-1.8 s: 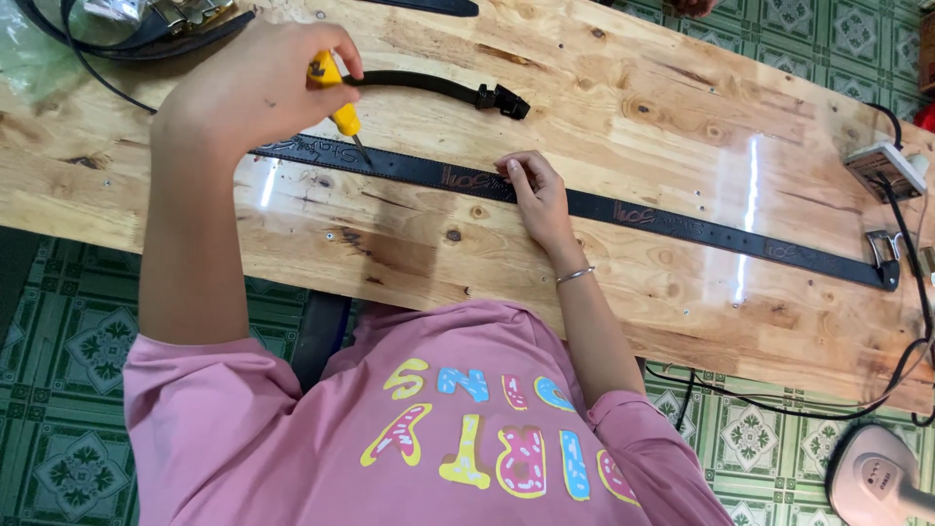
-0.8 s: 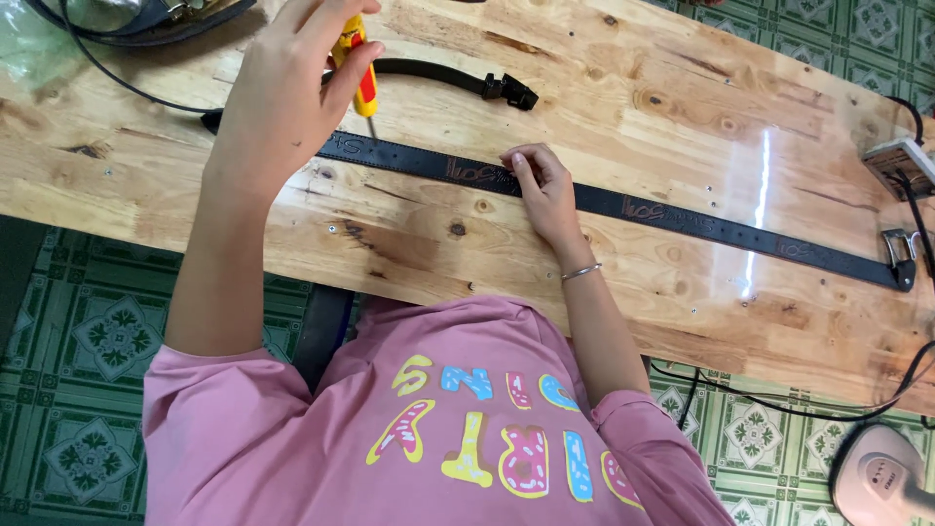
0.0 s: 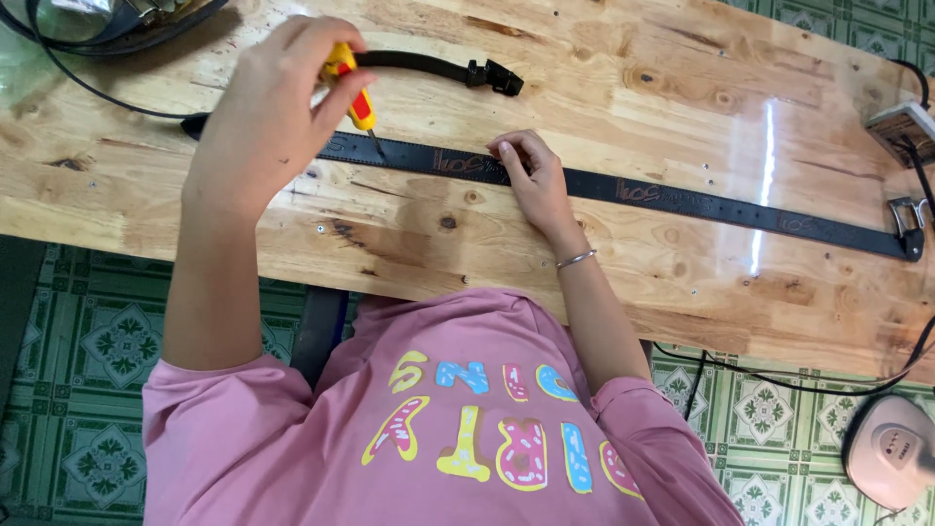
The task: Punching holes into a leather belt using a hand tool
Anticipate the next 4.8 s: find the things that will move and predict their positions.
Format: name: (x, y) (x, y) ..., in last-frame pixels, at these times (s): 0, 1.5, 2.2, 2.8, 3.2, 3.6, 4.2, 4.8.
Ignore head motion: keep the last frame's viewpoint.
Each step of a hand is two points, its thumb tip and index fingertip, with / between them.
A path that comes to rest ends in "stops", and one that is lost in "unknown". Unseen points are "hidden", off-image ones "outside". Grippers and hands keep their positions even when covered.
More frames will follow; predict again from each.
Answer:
yellow and red screwdriver: (355, 96) (400, 145) (405, 94) (406, 107) (410, 100) (381, 109) (398, 118) (417, 104)
left hand: (366, 77)/(357, 51) (398, 114)/(372, 137) (429, 79)/(410, 40) (454, 85)/(390, 78) (397, 102)/(417, 62) (402, 60)/(331, 75) (409, 126)/(356, 120) (399, 73)/(392, 52)
right hand: (502, 144)/(491, 148) (503, 142)/(491, 142) (500, 145)/(490, 148) (498, 148)/(487, 150) (498, 149)/(488, 151) (497, 152)/(486, 152) (495, 153)/(487, 153) (482, 179)/(524, 125)

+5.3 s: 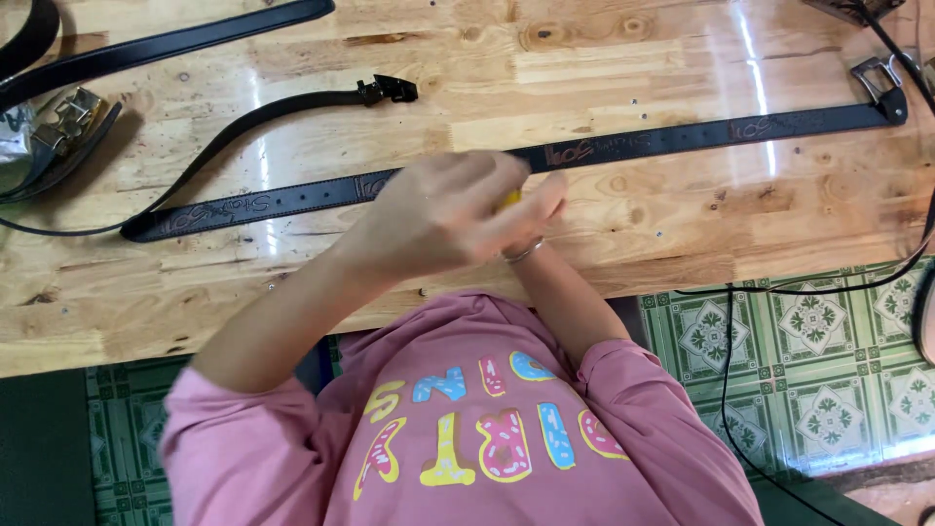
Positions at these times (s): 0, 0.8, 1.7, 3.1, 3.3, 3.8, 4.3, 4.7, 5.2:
yellow and red screwdriver: (508, 197) (558, 76) (538, 103) (507, 89) (504, 94) (515, 103) (570, 97) (579, 96) (595, 95)
left hand: (540, 197)/(546, 194) (367, 106)/(374, 95) (364, 109)/(371, 99) (364, 112)/(375, 104) stops
right hand: (485, 155)/(486, 131) (521, 85)/(524, 93) (550, 49)/(573, 60) (514, 39)/(537, 43) (508, 43)/(533, 37) (497, 91)/(534, 67) (596, 53)/(618, 58) (604, 51)/(626, 60) (624, 47)/(646, 58)

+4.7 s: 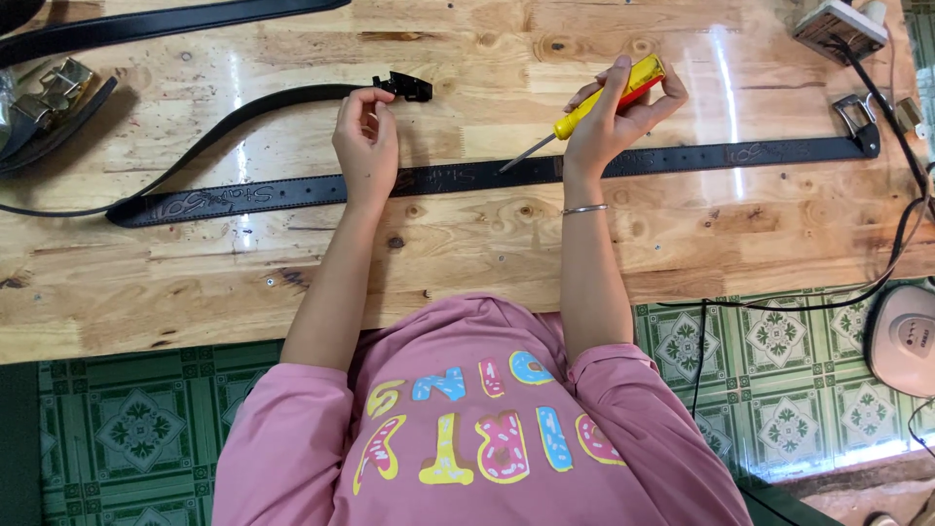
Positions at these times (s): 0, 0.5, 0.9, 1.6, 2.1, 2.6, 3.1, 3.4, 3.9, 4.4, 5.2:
yellow and red screwdriver: (596, 105) (611, 106) (583, 110) (536, 106) (611, 126) (621, 125) (632, 122) (641, 120) (624, 142) (583, 151) (457, 134)
right hand: (625, 63)/(644, 74) (644, 61)/(663, 74) (582, 83)/(613, 72) (507, 104)/(538, 64) (593, 116)/(646, 93) (614, 108)/(669, 90) (625, 107)/(683, 85) (634, 106)/(693, 85) (601, 138)/(664, 113) (553, 155)/(604, 129) (436, 147)/(439, 107)

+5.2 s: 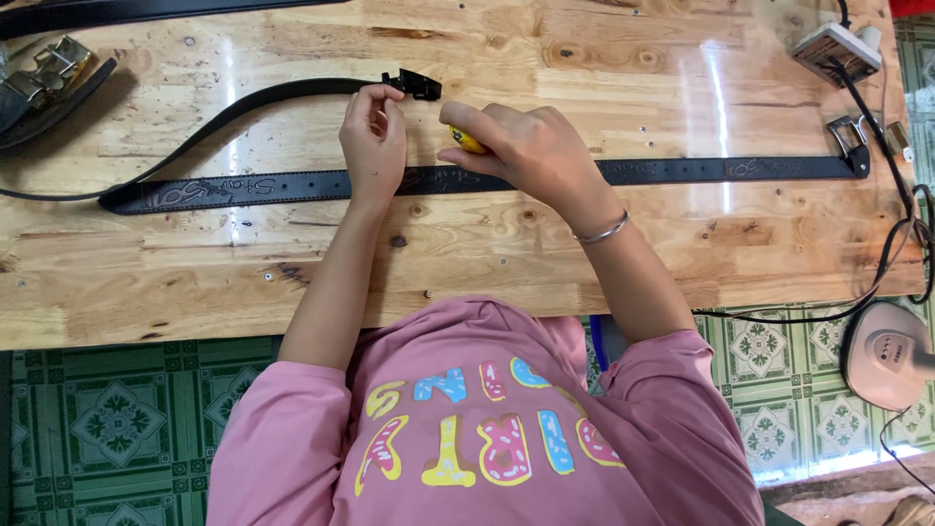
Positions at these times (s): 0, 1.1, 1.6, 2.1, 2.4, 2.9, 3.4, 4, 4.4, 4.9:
yellow and red screwdriver: (467, 140) (546, 141) (543, 131) (535, 121) (523, 112) (612, 118) (727, 139) (696, 136) (688, 136) (689, 132)
black embossed leather belt with silver buckle: (503, 178) (503, 178) (503, 178) (503, 178) (503, 178) (512, 181) (417, 211) stops
left hand: (387, 104)/(401, 101) (389, 101)/(403, 100) (388, 107)/(401, 104) (391, 104)/(406, 100) (395, 108)/(410, 104) (495, 197)/(477, 170) (394, 228)/(373, 204) (419, 181)/(401, 187) stops
right hand: (445, 152)/(452, 113) (526, 128)/(553, 105) (593, 88)/(582, 82) (522, 86)/(548, 81) (555, 89)/(511, 76) (614, 105)/(661, 94) (762, 115)/(728, 114) (694, 117)/(690, 110) (664, 127)/(682, 118) (654, 127)/(716, 85)

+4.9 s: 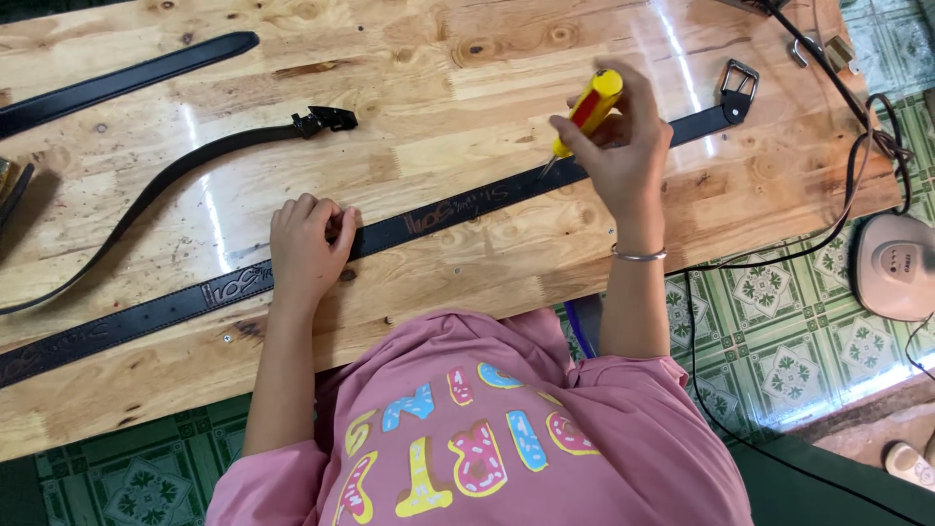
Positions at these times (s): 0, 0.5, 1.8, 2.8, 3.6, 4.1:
yellow and red screwdriver: (584, 117) (638, 110) (625, 127) (558, 153) (558, 150) (569, 140)
right hand: (551, 118)/(596, 66) (642, 91)/(673, 64) (626, 105)/(666, 57) (535, 163)/(531, 124) (539, 160)/(543, 119) (553, 144)/(563, 107)

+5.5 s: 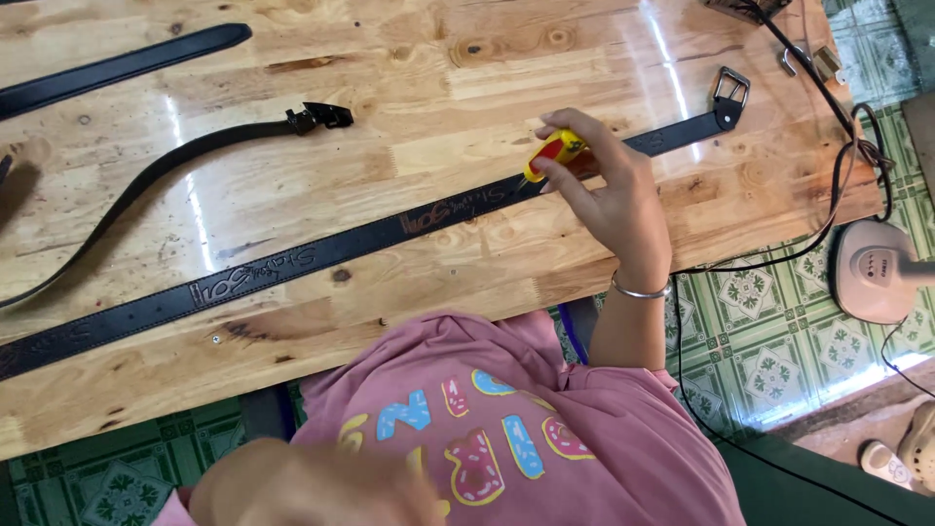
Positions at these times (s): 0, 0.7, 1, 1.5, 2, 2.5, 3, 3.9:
yellow and red screwdriver: (549, 158) (558, 154) (563, 141) (606, 128) (624, 131) (579, 154) (578, 153) (602, 147)
left hand: (408, 400)/(427, 408) (352, 224)/(356, 241) (334, 225)/(335, 242) (409, 496)/(386, 521) outside (466, 284)/(458, 259) (424, 240)/(413, 213) (425, 239)/(411, 212)
right hand: (539, 163)/(550, 119) (549, 161)/(558, 119) (553, 145)/(565, 99) (595, 135)/(630, 80) (614, 136)/(650, 83) (567, 142)/(602, 116) (593, 135)/(590, 127) (638, 110)/(636, 104)

